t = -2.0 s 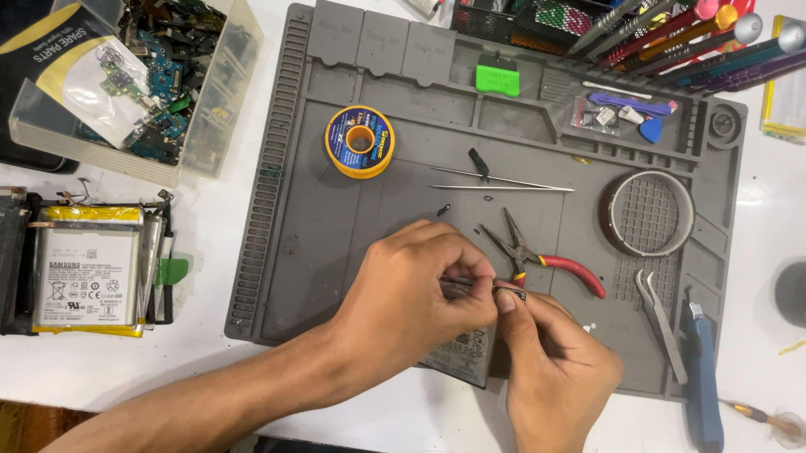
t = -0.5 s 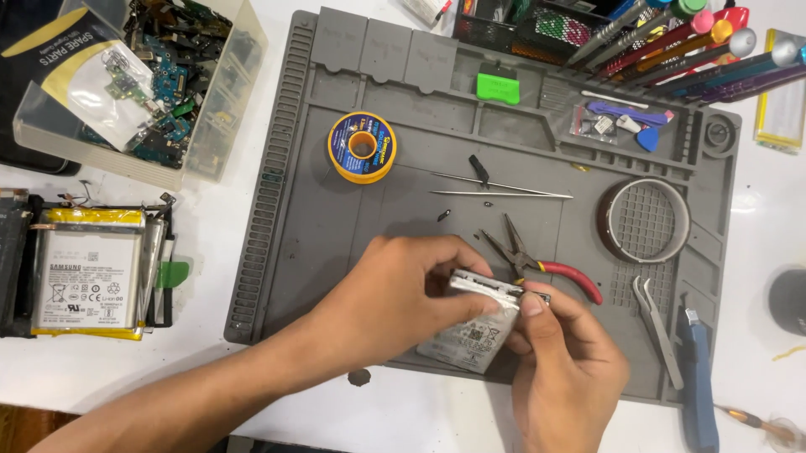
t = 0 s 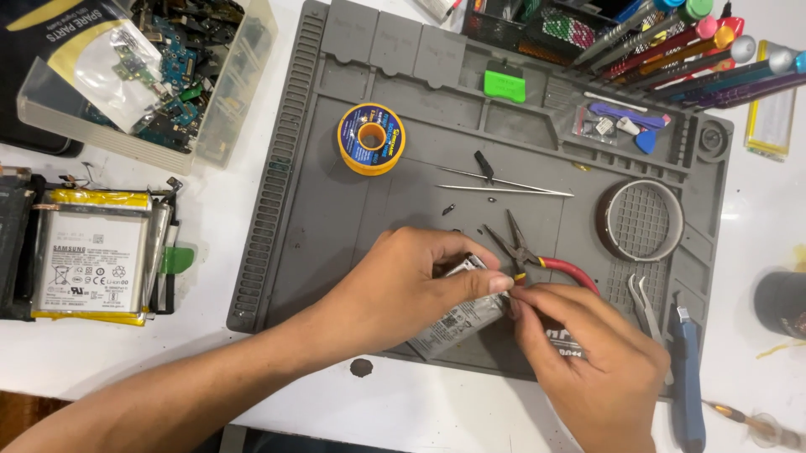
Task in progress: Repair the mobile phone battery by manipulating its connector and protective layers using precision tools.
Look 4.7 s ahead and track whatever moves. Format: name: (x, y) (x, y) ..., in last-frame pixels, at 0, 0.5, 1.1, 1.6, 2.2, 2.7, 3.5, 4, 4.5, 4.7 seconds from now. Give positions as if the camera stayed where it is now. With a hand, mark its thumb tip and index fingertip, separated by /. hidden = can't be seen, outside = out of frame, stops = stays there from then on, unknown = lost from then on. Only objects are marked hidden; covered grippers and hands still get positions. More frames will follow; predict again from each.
silver Oppo phone battery: (458, 310) (464, 303) (474, 298) (465, 293) (461, 298) (472, 299) (469, 330) (468, 336) (468, 354) (465, 351)
left hand: (503, 281)/(500, 289) (494, 284)/(498, 290) (500, 281)/(482, 304) (485, 270)/(436, 294) (484, 273)/(438, 292) (494, 277)/(468, 303) (506, 296)/(498, 316) (510, 307)/(489, 330) (510, 325)/(477, 344) (506, 321)/(475, 339)
right hand: (523, 296)/(520, 291) (513, 297)/(521, 288) (518, 296)/(520, 291) (531, 296)/(529, 295) (514, 293)/(517, 302) (517, 314)/(518, 310) (537, 333)/(521, 352) (528, 353)/(526, 345) (526, 360)/(528, 359) (534, 359)/(529, 351)

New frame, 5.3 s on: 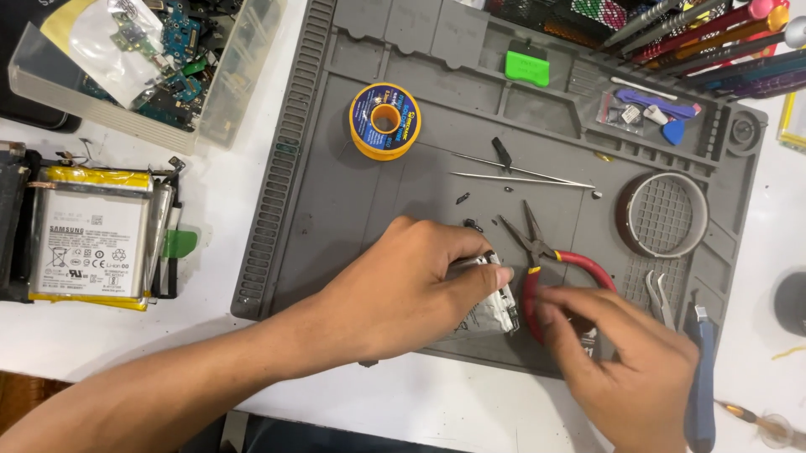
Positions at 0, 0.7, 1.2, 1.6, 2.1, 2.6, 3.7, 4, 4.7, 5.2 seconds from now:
silver Oppo phone battery: (476, 299) (478, 302) (476, 298) (479, 299) (482, 299) (483, 301) (484, 301) (484, 301) (491, 306) (511, 340)
left hand: (503, 271)/(442, 299) (503, 282)/(451, 303) (507, 293)/(461, 306) (499, 295)/(451, 301) (499, 295)/(454, 302) (497, 296)/(457, 305) (501, 297)/(463, 307) (499, 297)/(489, 306) (517, 303)/(484, 306) (502, 310)/(513, 291)
right hand: (557, 302)/(547, 296) (521, 308)/(518, 307) (524, 303)/(518, 300) (533, 300)/(526, 299) (530, 303)/(531, 300) (549, 296)/(542, 300) (532, 309)/(529, 308) (532, 303)/(531, 307) (557, 288)/(551, 285) (540, 314)/(540, 282)

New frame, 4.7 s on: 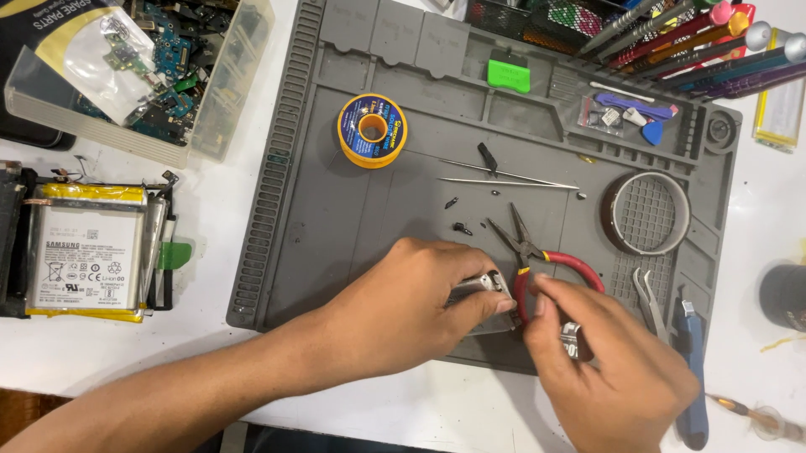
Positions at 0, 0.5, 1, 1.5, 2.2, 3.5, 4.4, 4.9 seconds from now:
silver Oppo phone battery: (481, 305) (500, 335) hidden hidden (524, 321) (526, 342) (520, 364) (534, 389)
left hand: (506, 300)/(475, 304) (490, 306)/(501, 289) (493, 308)/(502, 284) (491, 307)/(501, 288) (517, 295)/(535, 282) (493, 299)/(496, 297) (487, 308)/(468, 323) (495, 311)/(475, 327)
right hand: (544, 285)/(538, 282) (528, 310)/(526, 279) (540, 303)/(530, 283) (536, 300)/(527, 288) (520, 320)/(549, 279) (531, 309)/(547, 303) (535, 316)/(540, 311) (530, 324)/(530, 331)

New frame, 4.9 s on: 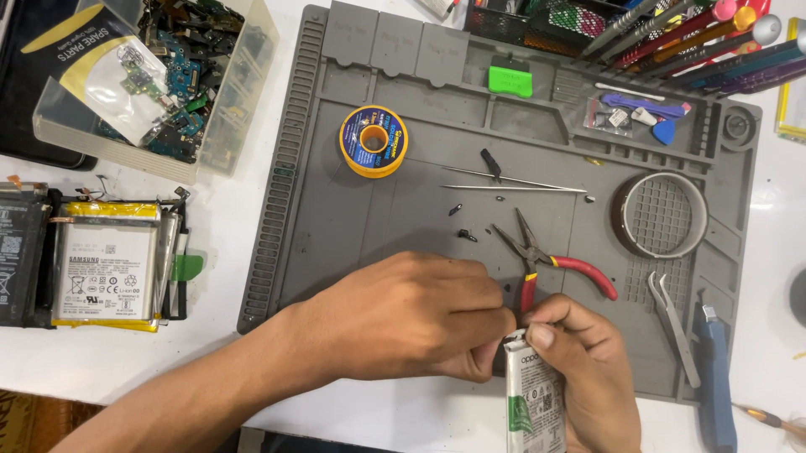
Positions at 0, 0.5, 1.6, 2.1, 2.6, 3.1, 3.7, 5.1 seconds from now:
silver Oppo phone battery: (535, 396) (539, 397) (550, 393) (537, 384) (529, 377) (532, 374) (524, 373) (523, 370)
left hand: (490, 316)/(470, 334) (506, 328)/(538, 321) (496, 283)/(485, 267) (497, 294)/(481, 310) (471, 283)/(524, 254) (510, 319)/(492, 325) (503, 315)/(495, 318) (501, 314)/(459, 327)
right hand: (534, 329)/(534, 337) (552, 327)/(550, 331) (551, 339)/(545, 329) (536, 330)/(553, 319) (532, 327)/(547, 315) (531, 323)/(544, 313) (520, 326)/(534, 314) (517, 326)/(532, 315)

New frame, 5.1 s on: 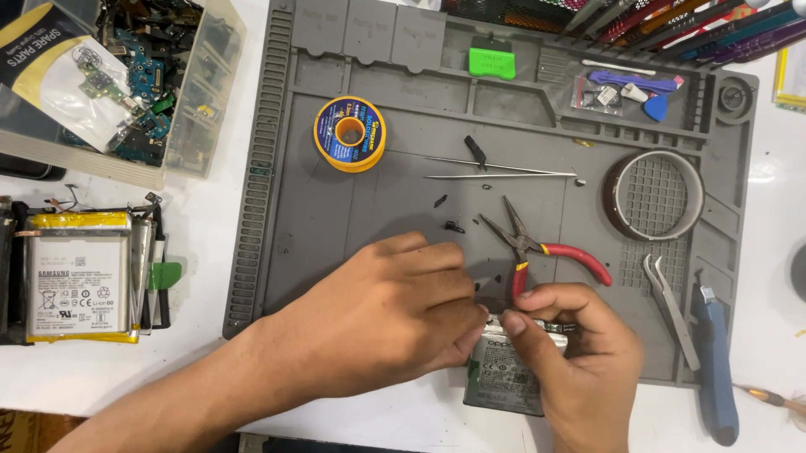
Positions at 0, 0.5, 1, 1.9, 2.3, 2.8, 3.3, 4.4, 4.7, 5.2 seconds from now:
silver Oppo phone battery: (513, 365) (511, 365) (510, 366) (504, 348) (493, 334) (499, 331) (514, 339) stops
left hand: (486, 309)/(442, 325) (479, 312)/(455, 323) (489, 321)/(442, 328) (476, 327)/(468, 326) (475, 307)/(471, 318) (480, 297)/(484, 310) (481, 303)/(478, 313) (469, 312)/(449, 318) (470, 310)/(445, 319) (473, 310)/(462, 318)
right hand: (508, 318)/(523, 306) (512, 319)/(528, 307) (509, 323)/(525, 313) (513, 324)/(530, 309) (512, 319)/(514, 307) (511, 322)/(527, 275) (512, 308)/(529, 282) (495, 313)/(511, 290) stops

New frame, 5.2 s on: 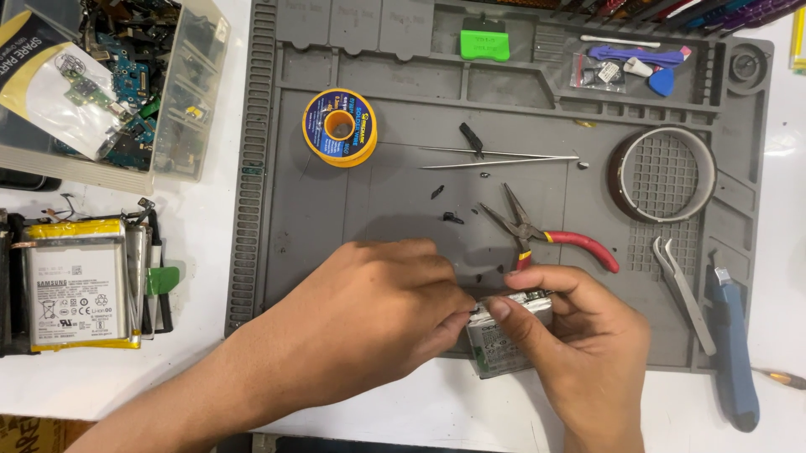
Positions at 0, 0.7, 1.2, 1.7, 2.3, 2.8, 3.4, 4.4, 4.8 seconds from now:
silver Oppo phone battery: (508, 333) (509, 331) (505, 335) (512, 334) (512, 330) (510, 340) (523, 338) (570, 392) (511, 346)
small grey-black tape scrap: hidden hidden hidden hidden hidden hidden hidden (519, 305) (473, 256)
left hand: (468, 304)/(456, 313) (436, 303)/(444, 319) (450, 305)/(438, 315) (480, 327)/(480, 309) (485, 287)/(479, 298) (485, 306)/(477, 317) (505, 289)/(499, 300) (521, 306)/(500, 304) (454, 228)/(418, 247)
right hand: (492, 306)/(508, 281) (493, 302)/(509, 284) (493, 307)/(503, 287) (500, 303)/(506, 280) (507, 299)/(509, 277) (509, 311)/(510, 277) (529, 306)/(527, 278) (594, 308)/(575, 297) (547, 287)/(525, 271)

